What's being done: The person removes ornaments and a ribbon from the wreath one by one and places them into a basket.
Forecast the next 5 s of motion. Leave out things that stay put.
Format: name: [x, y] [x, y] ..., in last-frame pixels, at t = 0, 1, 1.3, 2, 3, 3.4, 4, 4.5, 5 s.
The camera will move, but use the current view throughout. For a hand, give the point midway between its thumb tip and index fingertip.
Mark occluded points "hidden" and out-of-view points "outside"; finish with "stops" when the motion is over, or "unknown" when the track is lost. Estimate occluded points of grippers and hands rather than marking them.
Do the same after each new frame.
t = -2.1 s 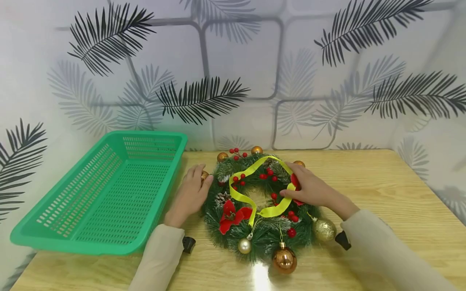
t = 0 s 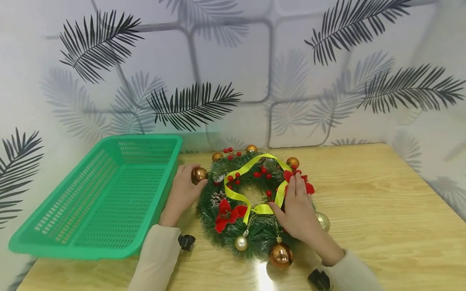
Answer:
shiny copper ball ornament: [199, 175] [202, 166] [190, 165] [173, 163] [135, 168] [133, 173] [141, 179] [141, 216] [141, 216]
left hand: [207, 170] [211, 159] [201, 158] [188, 155] [153, 164] [152, 169] [155, 177] [155, 176] [163, 168]

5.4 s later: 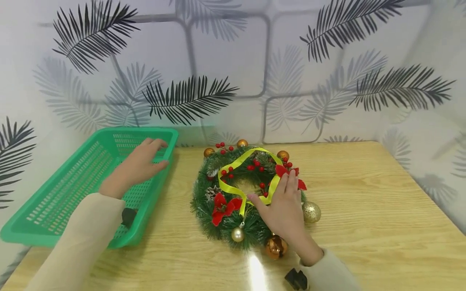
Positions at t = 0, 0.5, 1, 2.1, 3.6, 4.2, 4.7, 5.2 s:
textured orange ball ornament: [209, 153] [209, 153] [209, 153] [199, 160] [194, 172] [194, 171] [193, 172] [191, 182]
left hand: [174, 153] [190, 150] [208, 158] [203, 160] [195, 165] [195, 167] [194, 166] [195, 171]
right hand: [266, 180] [268, 179] [269, 179] [270, 176] [275, 171] [271, 181] stops

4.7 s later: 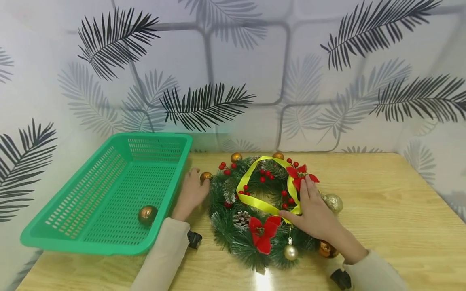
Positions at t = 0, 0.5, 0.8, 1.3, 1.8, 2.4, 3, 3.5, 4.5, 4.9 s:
textured orange ball ornament: [206, 178] [204, 188] [203, 188] [203, 185] [205, 181] [208, 178] [209, 174] [209, 175] stops
left hand: [207, 172] [208, 176] [209, 180] [211, 181] [212, 176] [215, 173] [217, 169] [218, 170] stops
right hand: [287, 191] [290, 190] [290, 189] [290, 189] [290, 189] [290, 189] [291, 188] [297, 183] [289, 193] [288, 190]

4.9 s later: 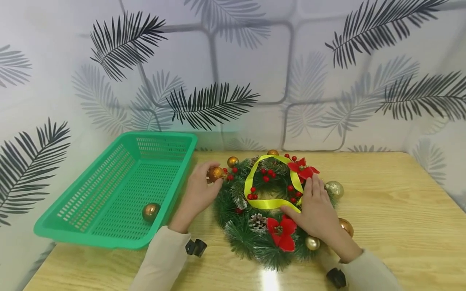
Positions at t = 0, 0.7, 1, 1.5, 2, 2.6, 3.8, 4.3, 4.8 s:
textured orange ball ornament: [216, 174] [199, 175] [188, 177] [166, 175] [157, 178] [147, 185] [176, 174] stops
left hand: [224, 170] [208, 170] [199, 173] [179, 170] [170, 173] [161, 180] [165, 188] [170, 183] [184, 177]

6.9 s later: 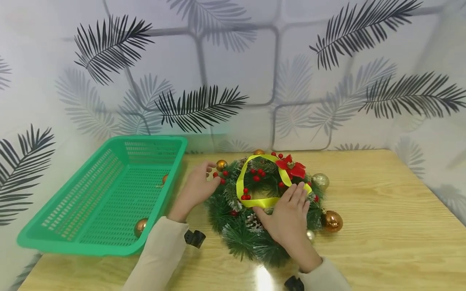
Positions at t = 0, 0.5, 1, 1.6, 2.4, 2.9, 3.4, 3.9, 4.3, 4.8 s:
small orange-gold ball ornament: [221, 166] [221, 166] [212, 175] [210, 180] [209, 179] [210, 175] [214, 168] [216, 164] [214, 159] [207, 153]
left hand: [221, 169] [218, 169] [216, 168] [214, 172] [215, 176] [216, 172] [220, 167] [222, 163] [220, 159] [212, 153]

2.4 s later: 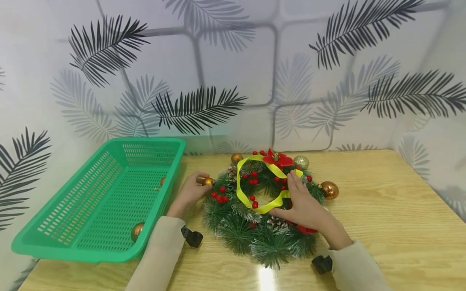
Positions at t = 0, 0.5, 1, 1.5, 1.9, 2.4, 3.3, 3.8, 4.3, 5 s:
small orange-gold ball ornament: [208, 182] [208, 177] [212, 171] [214, 166] [212, 161] [205, 156] [169, 152] [152, 150] [139, 157] [143, 165]
left hand: [214, 178] [214, 174] [218, 169] [220, 165] [218, 161] [210, 155] [179, 151] [162, 150] [152, 155] [155, 163]

